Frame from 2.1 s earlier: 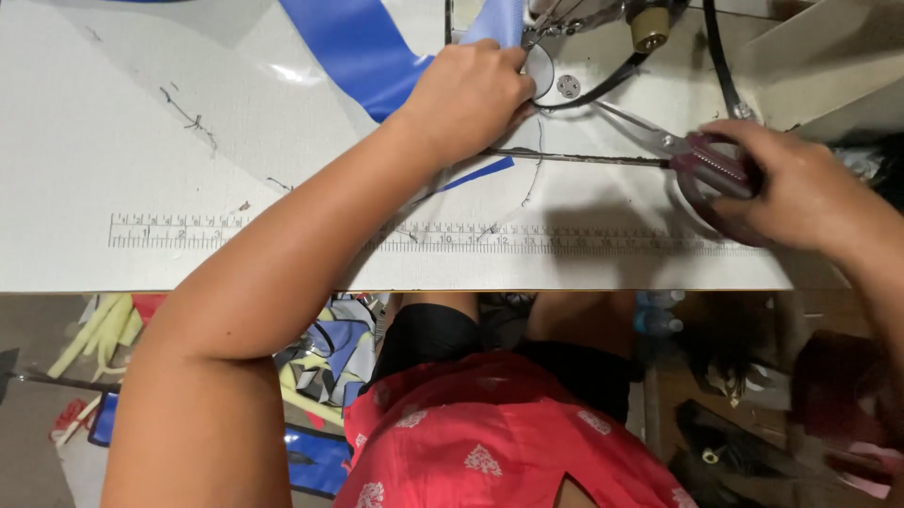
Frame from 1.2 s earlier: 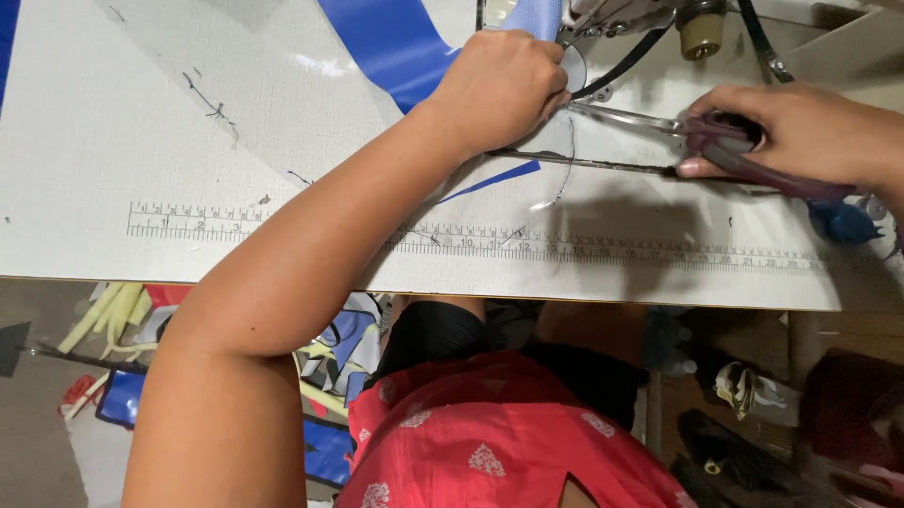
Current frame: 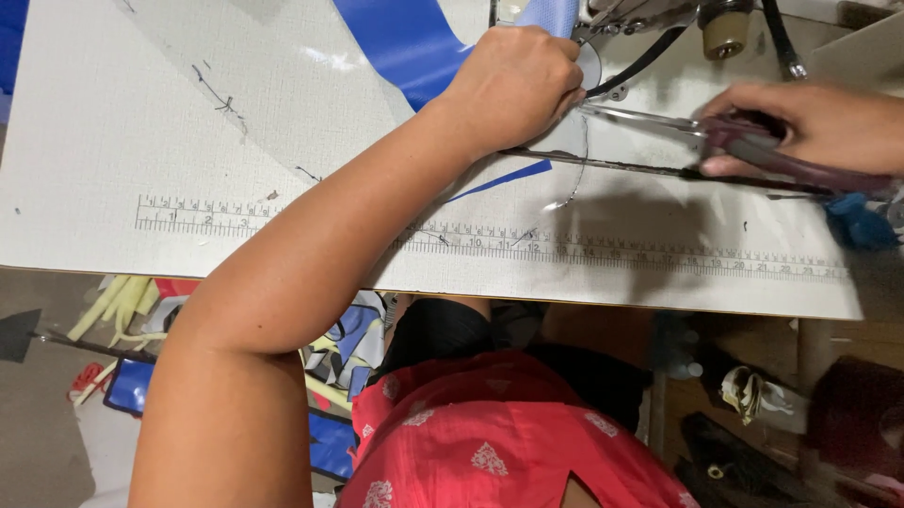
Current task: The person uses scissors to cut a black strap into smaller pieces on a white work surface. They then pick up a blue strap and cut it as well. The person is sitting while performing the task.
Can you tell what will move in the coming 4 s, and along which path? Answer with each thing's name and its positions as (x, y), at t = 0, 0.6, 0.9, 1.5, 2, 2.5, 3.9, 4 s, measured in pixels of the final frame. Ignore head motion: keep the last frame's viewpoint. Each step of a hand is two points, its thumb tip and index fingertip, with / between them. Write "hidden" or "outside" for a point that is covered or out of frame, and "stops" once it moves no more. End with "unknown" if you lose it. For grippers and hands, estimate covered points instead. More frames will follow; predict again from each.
wide blue vinyl strap: (411, 49) (411, 48) (412, 49) (413, 51) (417, 52) (423, 66) (400, 66) (404, 63)
long narrow black strap: (653, 52) (655, 51) (656, 50) (657, 52) (659, 52) (683, 62) (713, 75) (723, 76)
left hand: (581, 87)/(552, 95) (584, 87)/(552, 94) (584, 86)/(553, 94) (584, 87)/(554, 95) (586, 87)/(555, 95) (565, 92)/(555, 108) (517, 107)/(519, 108) (521, 109)/(520, 114)
right hand: (707, 168)/(699, 127) (715, 165)/(708, 130) (707, 169)/(698, 132) (698, 167)/(700, 128) (686, 165)/(694, 126) (724, 187)/(711, 131) (586, 157)/(585, 135) (596, 160)/(592, 144)

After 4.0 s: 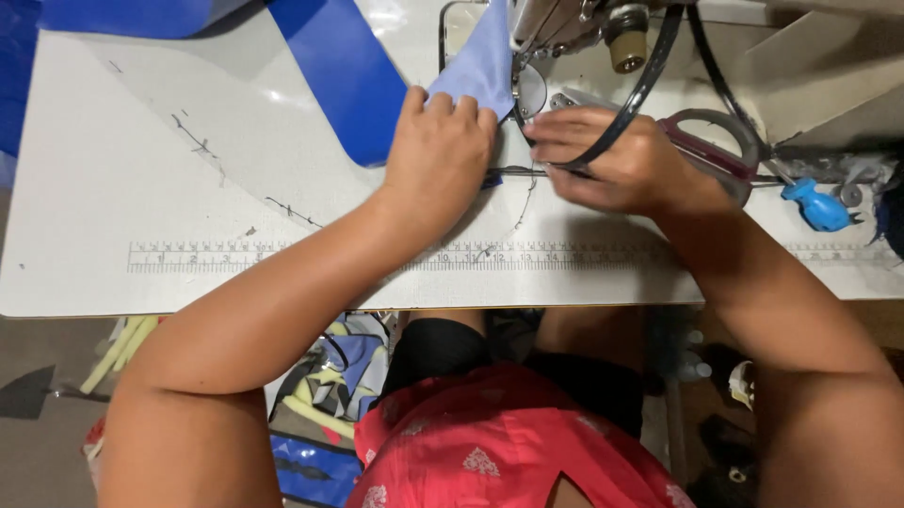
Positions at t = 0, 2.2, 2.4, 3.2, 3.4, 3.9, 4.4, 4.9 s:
wide blue vinyl strap: (362, 102) (377, 88) (380, 89) (367, 85) (372, 96) (355, 125) (376, 167) (374, 149)
long narrow black strap: (646, 85) hidden hidden (700, 231) (706, 284) (680, 110) (707, 135) (646, 76)
left hand: (474, 132)/(474, 136) (503, 127)/(508, 126) (503, 125)/(509, 122) (476, 144)/(486, 121) (471, 119)/(484, 116) (492, 178)/(510, 110) (385, 297)/(393, 244) (483, 209)/(488, 190)

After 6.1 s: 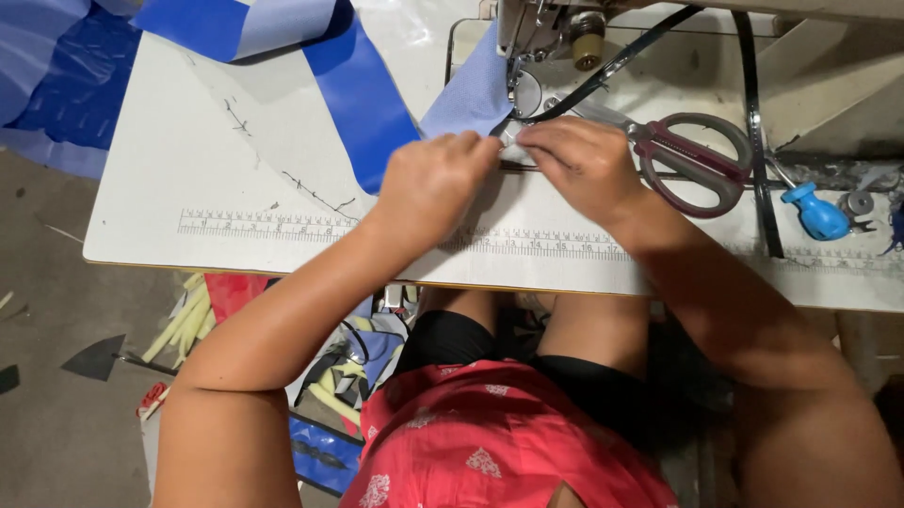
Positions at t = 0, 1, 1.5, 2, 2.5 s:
left hand: (489, 153)/(486, 160) (487, 169)/(484, 158) (417, 237)/(432, 229) (357, 213)/(335, 183) (140, 196)/(127, 166)
right hand: (529, 141)/(519, 143) (513, 165)/(516, 159) (622, 162)/(601, 170) (502, 210)/(496, 212) (502, 208)/(496, 209)

